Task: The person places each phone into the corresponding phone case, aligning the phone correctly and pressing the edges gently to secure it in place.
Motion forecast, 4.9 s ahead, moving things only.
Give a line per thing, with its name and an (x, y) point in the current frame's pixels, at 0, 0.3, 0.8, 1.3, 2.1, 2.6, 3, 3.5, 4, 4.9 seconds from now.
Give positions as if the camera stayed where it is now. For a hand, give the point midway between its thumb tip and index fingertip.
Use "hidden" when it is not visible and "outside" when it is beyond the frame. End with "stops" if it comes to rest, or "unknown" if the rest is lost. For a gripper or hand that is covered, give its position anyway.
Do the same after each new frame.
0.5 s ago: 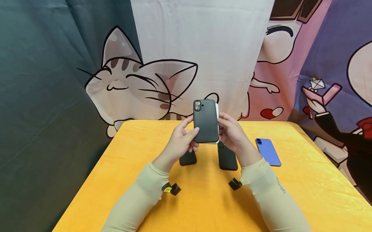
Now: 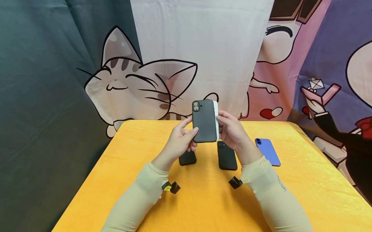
black phone case: (204, 121) (204, 121) (205, 121) (205, 121) (202, 119) (201, 118) (203, 118) (202, 118) (205, 122) (209, 127)
left hand: (197, 122) (197, 124) (199, 128) (200, 130) (197, 129) (196, 128) (197, 128) (200, 128) (201, 130) (202, 133)
right hand: (214, 113) (213, 113) (210, 114) (210, 115) (208, 120) (208, 127) (208, 128) (207, 128) (213, 126) (221, 123)

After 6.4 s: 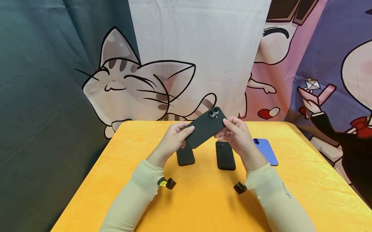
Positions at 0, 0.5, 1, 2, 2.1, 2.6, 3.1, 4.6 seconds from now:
black phone case: (205, 128) (207, 118) (204, 120) (205, 125) (205, 125) (205, 126) (204, 125) (201, 121)
left hand: (194, 129) (193, 123) (191, 121) stops

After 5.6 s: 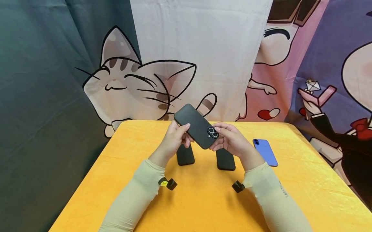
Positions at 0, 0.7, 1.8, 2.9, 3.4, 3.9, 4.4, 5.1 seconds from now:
black phone case: (196, 126) (200, 137) (199, 133) (201, 136) (205, 126) (206, 130) (211, 136) (212, 142)
left hand: (189, 123) (196, 127) (196, 124) (200, 129) (196, 128) (198, 130) (202, 135) (203, 138)
right hand: (213, 130) (205, 134) (205, 133) (211, 122) (218, 115) (218, 117) (217, 119) (213, 128)

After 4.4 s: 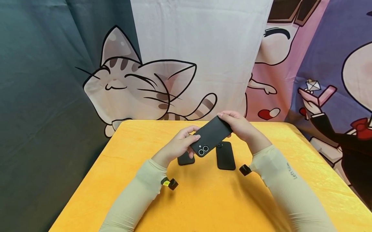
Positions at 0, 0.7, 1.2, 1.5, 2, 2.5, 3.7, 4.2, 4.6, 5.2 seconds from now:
black phone case: (211, 136) (212, 142) (211, 142) (210, 130) (202, 127) (201, 130) (204, 134) (208, 131) (219, 126) (240, 132)
left hand: (202, 135) (203, 137) (202, 134) (198, 131) (200, 129) (197, 125) (195, 123) (199, 120) (210, 117) (232, 124)
right hand: (217, 118) (214, 128) (215, 129) (217, 122) (214, 123) (210, 129) (208, 129) (212, 125) (222, 122) (244, 127)

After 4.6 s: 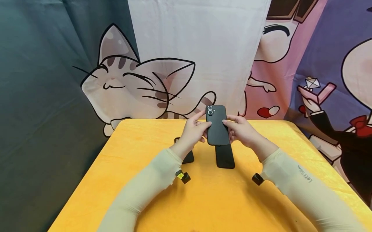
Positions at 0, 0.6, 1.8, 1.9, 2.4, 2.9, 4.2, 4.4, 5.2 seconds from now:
black phone case: (217, 125) (238, 131) (247, 151) (247, 152) (247, 155) stops
left hand: (209, 116) (231, 123) (248, 147) (249, 148) (250, 149) (250, 150) (250, 151) (248, 148) (209, 136)
right hand: (221, 121) (243, 126) (253, 148) (253, 148) (251, 148) (251, 150) (250, 152) (250, 151) (227, 126)

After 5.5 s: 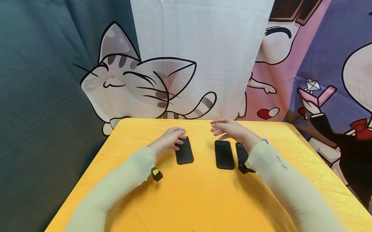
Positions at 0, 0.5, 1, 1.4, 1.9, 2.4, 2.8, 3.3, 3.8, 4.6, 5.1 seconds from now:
black phone case: (184, 151) (184, 151) (184, 150) (184, 150) (183, 149) (185, 148) (187, 143) (191, 133) (198, 124) (212, 117) (214, 120)
left hand: (185, 131) (174, 137) (178, 141) (179, 141) (179, 140) (180, 138) (181, 134) (183, 127) (188, 118) (199, 110) (204, 116)
right hand: (211, 125) (193, 133) (186, 141) (186, 141) (187, 139) (189, 137) (192, 133) (199, 122) (209, 114) (218, 110) (221, 112)

